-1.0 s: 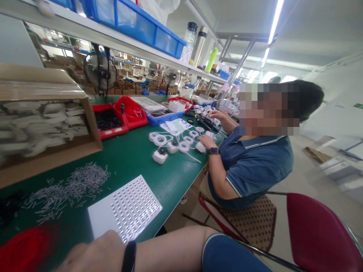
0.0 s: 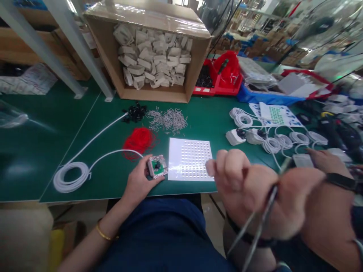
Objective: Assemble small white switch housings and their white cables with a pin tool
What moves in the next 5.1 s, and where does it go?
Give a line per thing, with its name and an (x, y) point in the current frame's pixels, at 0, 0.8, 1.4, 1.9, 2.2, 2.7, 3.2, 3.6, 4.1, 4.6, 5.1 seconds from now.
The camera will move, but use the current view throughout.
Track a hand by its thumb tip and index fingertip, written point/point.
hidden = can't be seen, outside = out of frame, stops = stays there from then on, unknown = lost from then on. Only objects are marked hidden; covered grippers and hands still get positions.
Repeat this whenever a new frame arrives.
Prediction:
white switch housing with green circuit board and cable: (157, 167) (157, 172) (157, 169) (159, 170) (155, 168) (161, 176) (155, 189) (157, 185) (157, 184) (155, 177) (153, 165)
dark metal tweezers: (264, 215) (172, 159) (174, 170) (174, 171) (193, 162) (204, 161) (188, 161) (186, 161) (185, 159) (185, 160) (179, 164)
white sheet of small stickers: (191, 159) (191, 159) (191, 159) (191, 159) (191, 159) (179, 176) (175, 175) stops
left hand: (161, 177)/(152, 157) (160, 184)/(153, 160) (154, 178)/(153, 156) (157, 181)/(154, 156) (159, 181)/(149, 155) (163, 190)/(168, 166) (156, 206)/(161, 183) (161, 200)/(163, 179) (160, 200)/(164, 177) (160, 190)/(157, 165) (160, 178)/(151, 155)
right hand: (280, 155)/(252, 180) (161, 160)/(165, 171) (160, 175)/(158, 172) (161, 178)/(159, 177) (182, 161)/(173, 161) (203, 152)/(190, 160) (174, 160)/(177, 161) (174, 158)/(174, 160) (173, 159)/(174, 162) (173, 159)/(176, 160) (174, 162)/(176, 164)

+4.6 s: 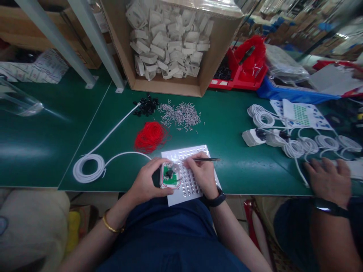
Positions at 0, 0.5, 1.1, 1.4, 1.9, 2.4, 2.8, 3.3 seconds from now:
white switch housing with green circuit board and cable: (170, 175) (168, 163) stops
dark metal tweezers: (201, 159) (198, 165) (197, 165) (197, 166) (197, 166) (199, 167) (198, 166) (240, 182)
left hand: (175, 190)/(171, 163) (176, 177)/(165, 152) (175, 178)/(165, 152) (175, 178)/(165, 152) (175, 177)/(165, 152) (175, 177)/(165, 152) (173, 177)/(162, 153) (170, 175)/(166, 163)
right hand: (188, 157)/(191, 159) (193, 163)/(194, 165) (186, 163)/(187, 163) (185, 164)/(186, 163) (184, 163)/(185, 163) (183, 164)/(184, 163) (183, 165)/(184, 164) (212, 163)/(207, 161)

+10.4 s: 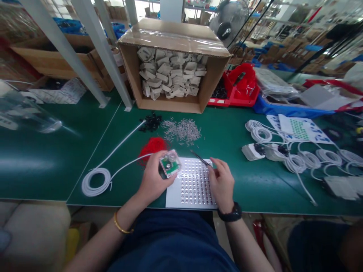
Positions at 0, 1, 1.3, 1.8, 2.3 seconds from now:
white switch housing with green circuit board and cable: (170, 163) (167, 173) (169, 176) (167, 174) (167, 174)
dark metal tweezers: (204, 162) (209, 156) (217, 173) (199, 176) (197, 185)
left hand: (174, 171)/(168, 153) (175, 190)/(167, 164) (177, 189)/(169, 166) stops
right hand: (209, 167)/(207, 161) (213, 162)/(213, 160) (223, 169)/(208, 178) (200, 173)/(191, 174) (179, 183)/(180, 179)

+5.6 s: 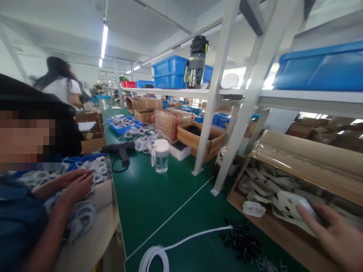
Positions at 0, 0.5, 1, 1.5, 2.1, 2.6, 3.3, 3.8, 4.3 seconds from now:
left hand: (88, 173)/(99, 174) outside outside unknown

